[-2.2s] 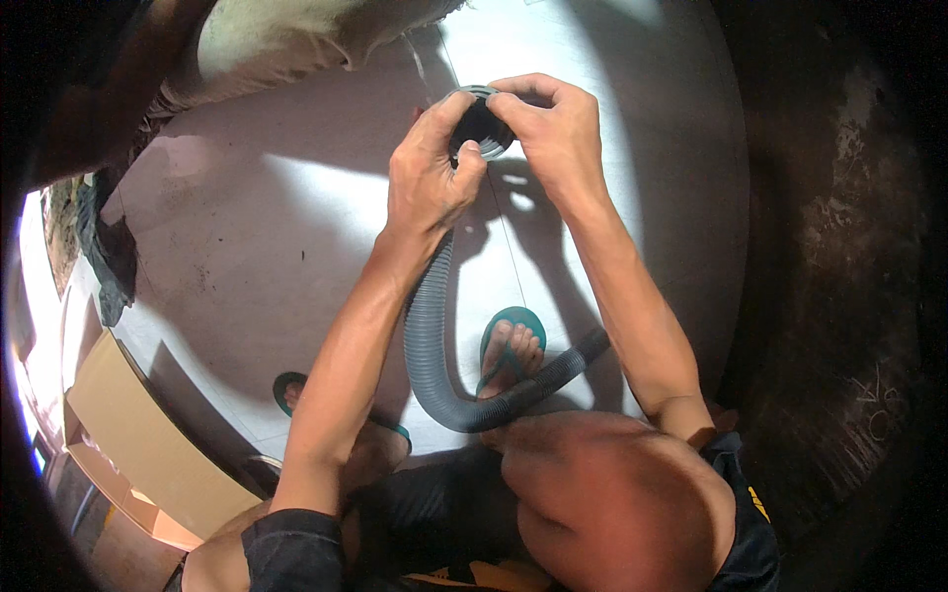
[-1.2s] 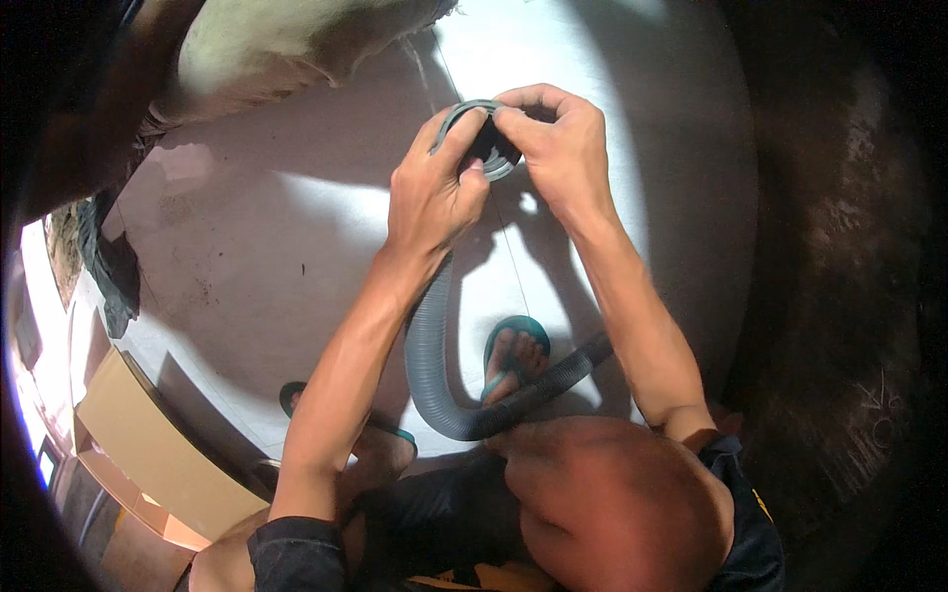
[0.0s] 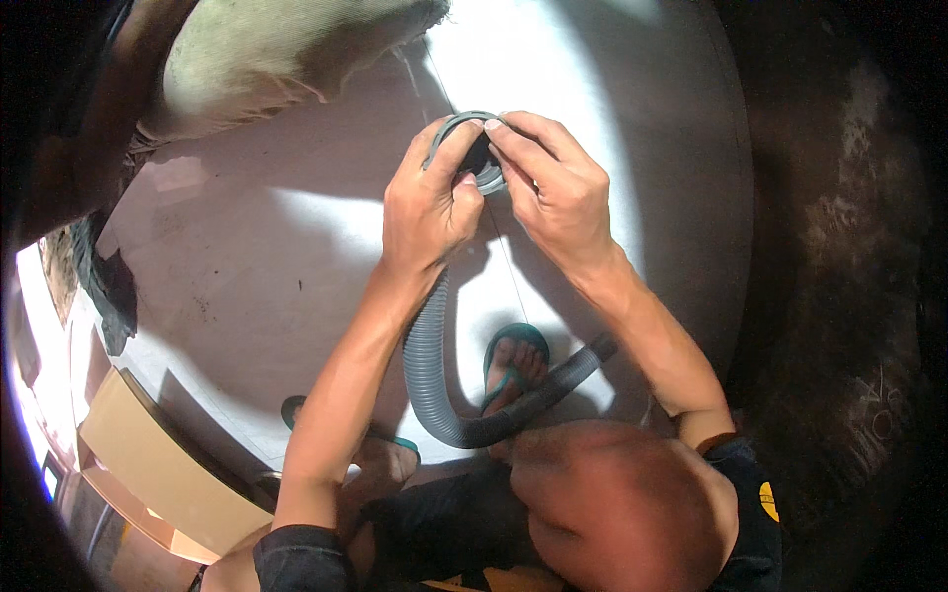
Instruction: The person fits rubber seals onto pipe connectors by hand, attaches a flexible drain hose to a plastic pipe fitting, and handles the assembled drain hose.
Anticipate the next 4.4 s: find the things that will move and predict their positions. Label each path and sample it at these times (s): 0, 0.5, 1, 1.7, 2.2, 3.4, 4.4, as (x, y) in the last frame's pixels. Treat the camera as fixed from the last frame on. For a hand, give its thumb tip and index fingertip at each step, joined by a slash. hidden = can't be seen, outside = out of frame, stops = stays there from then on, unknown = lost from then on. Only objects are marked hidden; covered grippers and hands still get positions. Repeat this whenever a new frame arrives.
grey corrugated drain hose: (428, 392) (425, 393) (426, 397) (428, 401) (428, 398) (407, 391) (409, 378)
grey plastic pipe fitting: (476, 158) (486, 169) (495, 175) (474, 167) (473, 159) (471, 172) (523, 136)
grey rubber seal ring: (464, 145) (473, 147) (491, 160) (472, 139) (478, 135) (465, 138) (519, 117)
left hand: (465, 178)/(479, 125) (461, 175)/(472, 125) (480, 184)/(481, 135) (472, 158)/(452, 117) (465, 155)/(444, 113) (449, 147)/(421, 96) (521, 179)/(507, 121)
right hand: (505, 156)/(499, 130) (498, 167)/(494, 131) (521, 167)/(510, 141) (508, 141)/(507, 125) (505, 118)/(504, 115) (501, 146)/(488, 121) (506, 141)/(515, 105)

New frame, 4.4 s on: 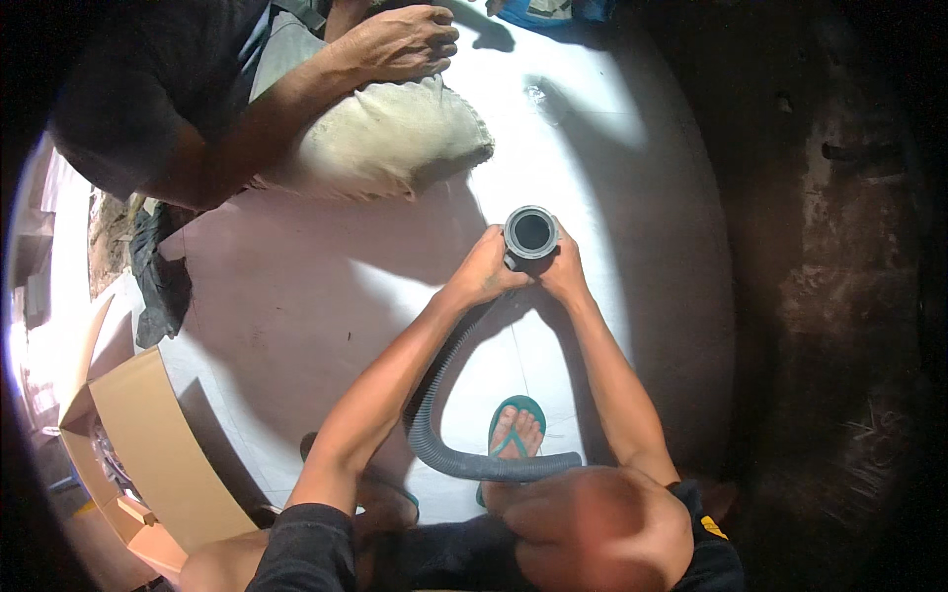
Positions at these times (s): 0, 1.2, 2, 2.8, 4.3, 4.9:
grey corrugated drain hose: (424, 432) (464, 270) (693, 249) (693, 249) (693, 249) (442, 342)
grey plastic pipe fitting: (529, 240) (675, 110) (759, 59) (759, 59) (759, 59) (591, 43)
grey rubber seal ring: (530, 231) (678, 104) hidden hidden hidden hidden
left hand: (529, 278)/(521, 234) (329, 507)/(325, 515) outside (371, 532)/(357, 529) (320, 499)/(296, 510) (527, 118)/(432, 105)
right hand: (520, 248)/(528, 222) (645, 123)/(666, 93) (770, 362)/(777, 340) outside/(555, 530) (596, 584)/(579, 529) (561, 112)/(506, 98)

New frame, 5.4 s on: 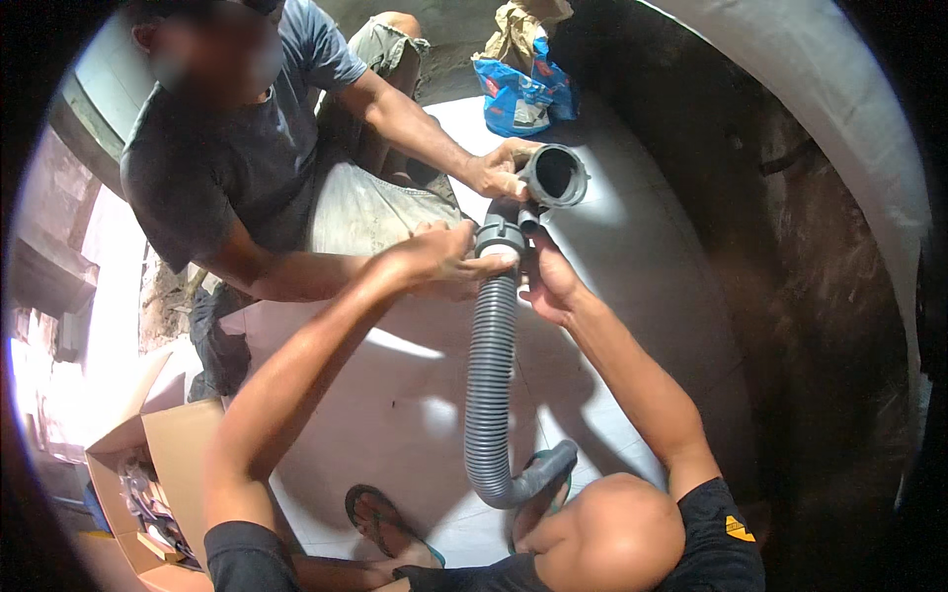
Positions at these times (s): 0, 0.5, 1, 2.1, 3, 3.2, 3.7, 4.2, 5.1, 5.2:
grey corrugated drain hose: (490, 400) (550, 383) (621, 350) (604, 362) (593, 367) (596, 370) (602, 371) (608, 360) stops
grey plastic pipe fitting: (539, 186) (536, 157) (556, 139) stops
left hand: (501, 260)/(460, 256) (456, 210)/(483, 259) (534, 169)/(560, 189) (520, 169)/(557, 191) (519, 178)/(543, 213) (516, 171)/(532, 198) (523, 172)/(559, 190) stops
right hand: (525, 220)/(502, 231) (528, 192)/(503, 208) (560, 190)/(534, 215) (568, 183)/(539, 222) (555, 196)/(512, 229) (564, 195)/(507, 222) (560, 192)/(537, 221) (569, 187)/(528, 200) stops

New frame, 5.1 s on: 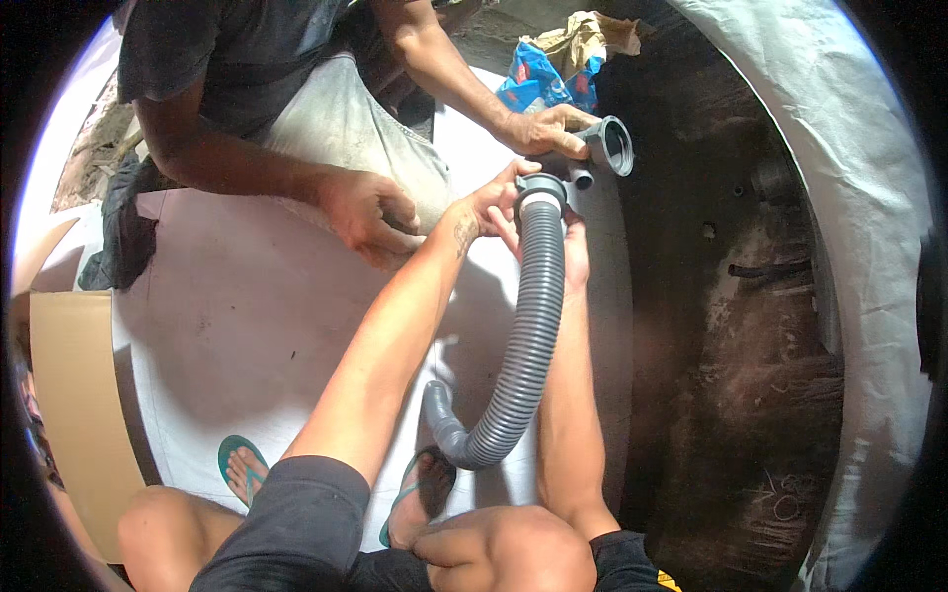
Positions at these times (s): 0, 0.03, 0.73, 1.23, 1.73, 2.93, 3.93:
grey corrugated drain hose: (529, 363) (532, 363) (529, 361) (521, 335) (545, 318) (557, 351) (589, 337)
left hand: (530, 155)/(552, 190) (531, 156)/(553, 191) (533, 158)/(559, 187) (525, 154)/(544, 180) (538, 151)/(543, 184) (527, 150)/(543, 171) (565, 172)/(580, 196)
right hand: (569, 202)/(521, 188) (569, 196)/(523, 188) (575, 192)/(537, 204) (567, 199)/(518, 212) (570, 206)/(528, 194) (545, 158)/(539, 181) (550, 206)/(586, 212)

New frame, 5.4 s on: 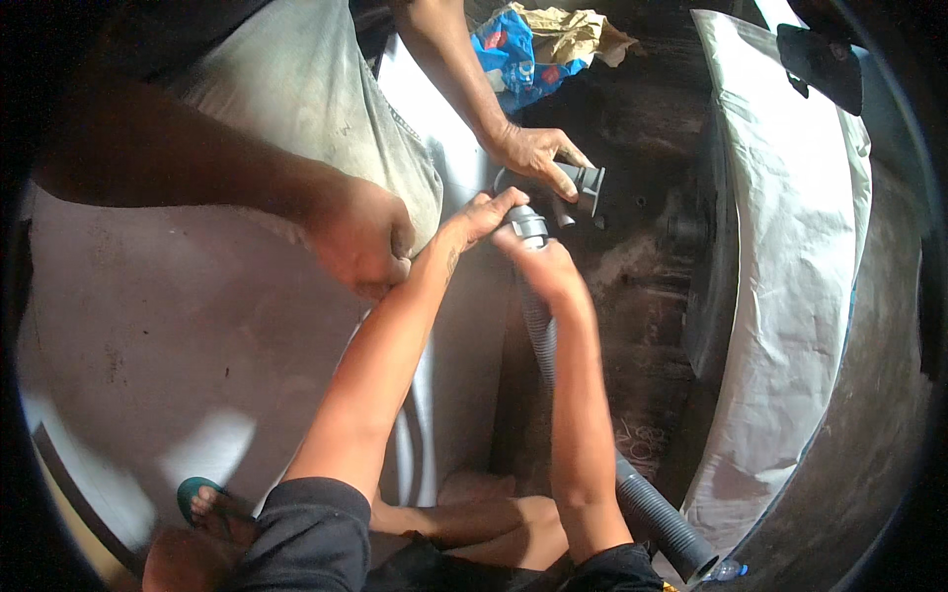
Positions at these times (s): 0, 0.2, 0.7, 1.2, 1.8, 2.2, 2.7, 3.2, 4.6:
grey corrugated drain hose: (545, 355) (552, 354) (631, 408) (534, 403) (534, 397) (522, 380) (536, 223) (542, 233) (402, 404)
left hand: (537, 194)/(534, 209) (528, 195)/(520, 212) (538, 196)/(534, 214) (540, 195)/(535, 209) (541, 196)/(536, 214) (536, 194)/(530, 210) (531, 197)/(523, 204) (540, 186)/(533, 187) (419, 452)/(375, 346)
right hand: (531, 229)/(530, 242) (522, 224)/(534, 237) (517, 254)/(554, 256) (518, 249)/(546, 253) (525, 225)/(537, 240) (547, 233)/(540, 229) (585, 260)/(563, 215) (580, 267)/(528, 237) (395, 413)/(391, 361)

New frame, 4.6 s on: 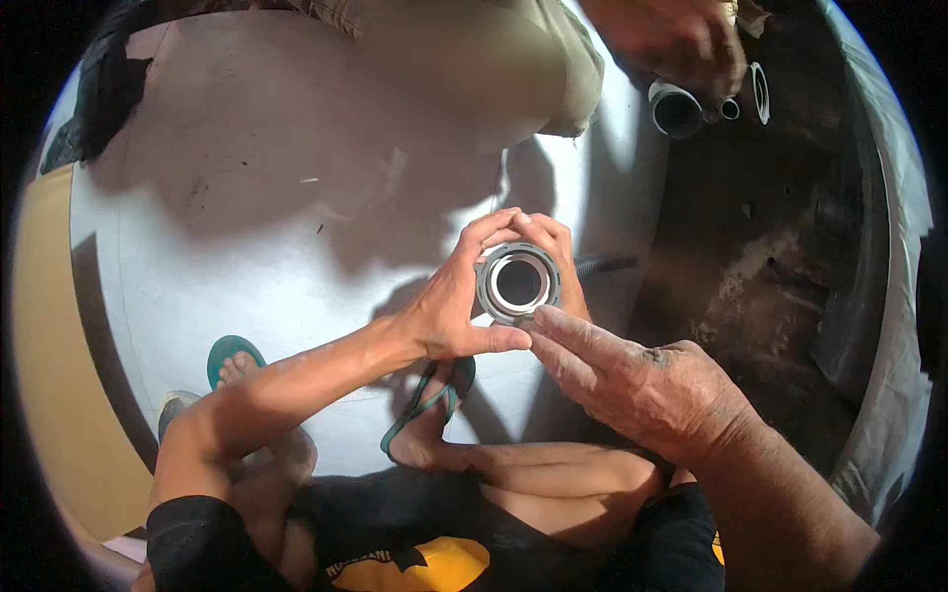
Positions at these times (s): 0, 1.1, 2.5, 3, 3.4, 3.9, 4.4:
grey corrugated drain hose: (517, 283) (511, 302) (485, 326) (479, 328) (475, 326) (483, 323) (482, 338)
black rubber seal ring: hidden hidden (506, 334) (574, 294) (540, 303) (555, 289) (499, 362)
left hand: (523, 346)/(499, 208) (510, 367)/(531, 226) (473, 409)/(483, 310) (481, 384)/(482, 274) (482, 375)/(477, 270) (486, 378)/(480, 266) (476, 392)/(482, 278)
right hand: (503, 304)/(516, 223) (590, 224)/(599, 190) (513, 364)/(494, 283) (587, 355)/(598, 337) (598, 294)/(563, 293) (590, 307)/(588, 295) (539, 401)/(532, 408)

